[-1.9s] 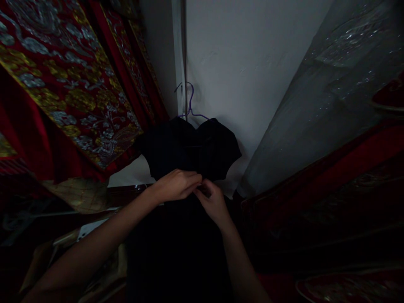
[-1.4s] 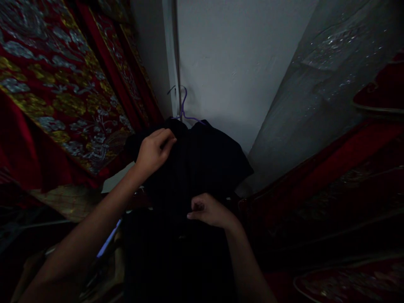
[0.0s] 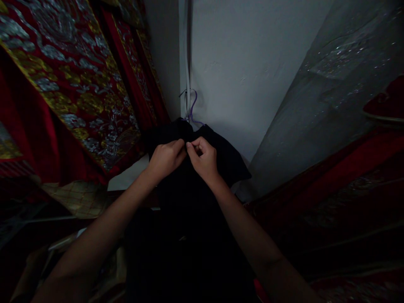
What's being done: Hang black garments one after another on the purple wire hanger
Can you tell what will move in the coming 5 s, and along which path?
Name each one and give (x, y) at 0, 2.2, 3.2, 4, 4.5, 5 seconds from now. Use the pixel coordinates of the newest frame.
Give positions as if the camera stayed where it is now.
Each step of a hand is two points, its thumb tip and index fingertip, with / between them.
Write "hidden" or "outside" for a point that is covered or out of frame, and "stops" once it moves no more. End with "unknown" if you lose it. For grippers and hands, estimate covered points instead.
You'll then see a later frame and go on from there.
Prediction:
black short-sleeved dress: (191, 187) (208, 200) (175, 204) (200, 213) (167, 212) (197, 204)
purple wire hanger: (191, 122) (202, 132) (191, 128) (191, 128) (191, 128) (200, 129)
left hand: (184, 150)/(182, 153) (182, 146)/(175, 144) (182, 165)/(186, 166) (183, 208)/(184, 203) (140, 177)/(140, 180) (144, 140)/(150, 135)
right hand: (188, 145)/(191, 150) (274, 174)/(270, 180) (188, 161)/(181, 172) (197, 162)/(197, 162) (194, 150)/(193, 153) (211, 157)/(212, 162)

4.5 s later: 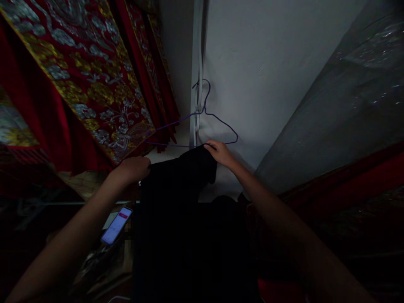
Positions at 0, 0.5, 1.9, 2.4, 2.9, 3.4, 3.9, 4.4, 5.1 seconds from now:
black short-sleeved dress: (174, 206) (205, 201) (214, 189) (207, 182) (211, 182) (196, 199) (171, 217) (191, 180) (199, 181)
purple wire hanger: (202, 123) (212, 123) (202, 116) (202, 114) (205, 111) (174, 151) (157, 162) (181, 107) (197, 117)
left hand: (148, 170)/(148, 173) (153, 133)/(159, 128) (156, 132)/(159, 127) (156, 130)/(159, 122) (165, 133)/(167, 117) (164, 120)/(183, 124) (157, 163)/(173, 147) (136, 126)/(142, 124) (186, 179)/(183, 182)
right hand: (204, 146)/(202, 149) (221, 154)/(222, 159) unknown

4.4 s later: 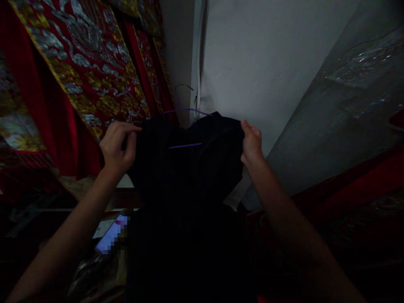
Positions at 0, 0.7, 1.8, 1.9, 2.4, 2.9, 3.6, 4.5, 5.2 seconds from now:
purple wire hanger: (181, 118) (194, 128) stops
left hand: (138, 135)/(144, 132) (184, 185)/(181, 189) (189, 203)/(190, 207) (188, 198)/(191, 202) (191, 202)/(185, 204) (192, 201)/(190, 201) (188, 203)/(186, 205) (201, 140)/(202, 142) (151, 141)/(152, 140)
right hand: (242, 118)/(238, 125) (236, 161)/(241, 157) (191, 194)/(191, 209) (189, 192)/(189, 204) (198, 162)/(201, 172) (192, 196)/(194, 199) (196, 176)/(196, 183) (203, 139)/(204, 147) (190, 181)/(191, 188)

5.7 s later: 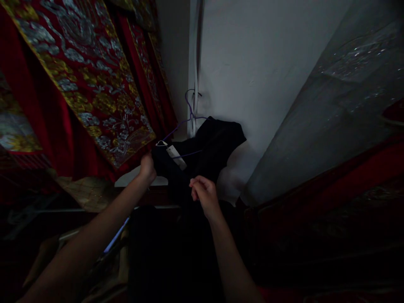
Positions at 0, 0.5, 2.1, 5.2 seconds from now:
black short-sleeved dress: (194, 178) (204, 179) (186, 202) (198, 188)
right hand: (191, 179)/(191, 187) (198, 179)/(197, 186) (207, 147)/(201, 145) unknown

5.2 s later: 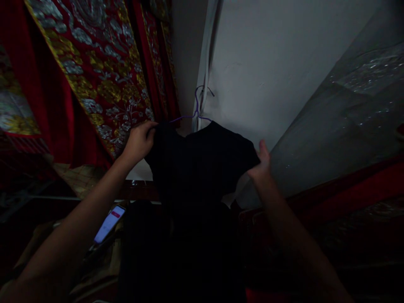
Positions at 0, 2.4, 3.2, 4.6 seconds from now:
black short-sleeved dress: (197, 187) (183, 177) (196, 181) (192, 179)
purple wire hanger: (196, 121) (202, 119) (207, 124) (207, 124)
left hand: (155, 130)/(161, 127) (173, 170)/(169, 170) (190, 189)/(190, 192) (153, 141)/(153, 146)

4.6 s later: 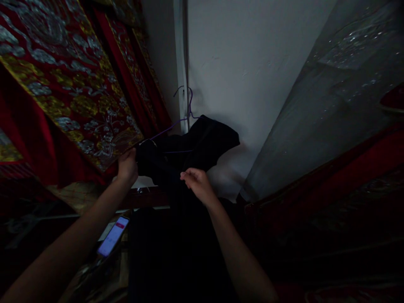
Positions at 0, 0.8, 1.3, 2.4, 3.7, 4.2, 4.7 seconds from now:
black short-sleeved dress: (186, 181) (176, 209) (194, 201) (185, 203) (196, 194) (201, 192) (197, 191)
left hand: (143, 149)/(144, 154) (183, 167)/(183, 168) unknown
right hand: (183, 172)/(184, 179) (180, 186)/(180, 184) (200, 142)/(195, 140) (207, 158)/(214, 167) (240, 139)/(242, 139) unknown

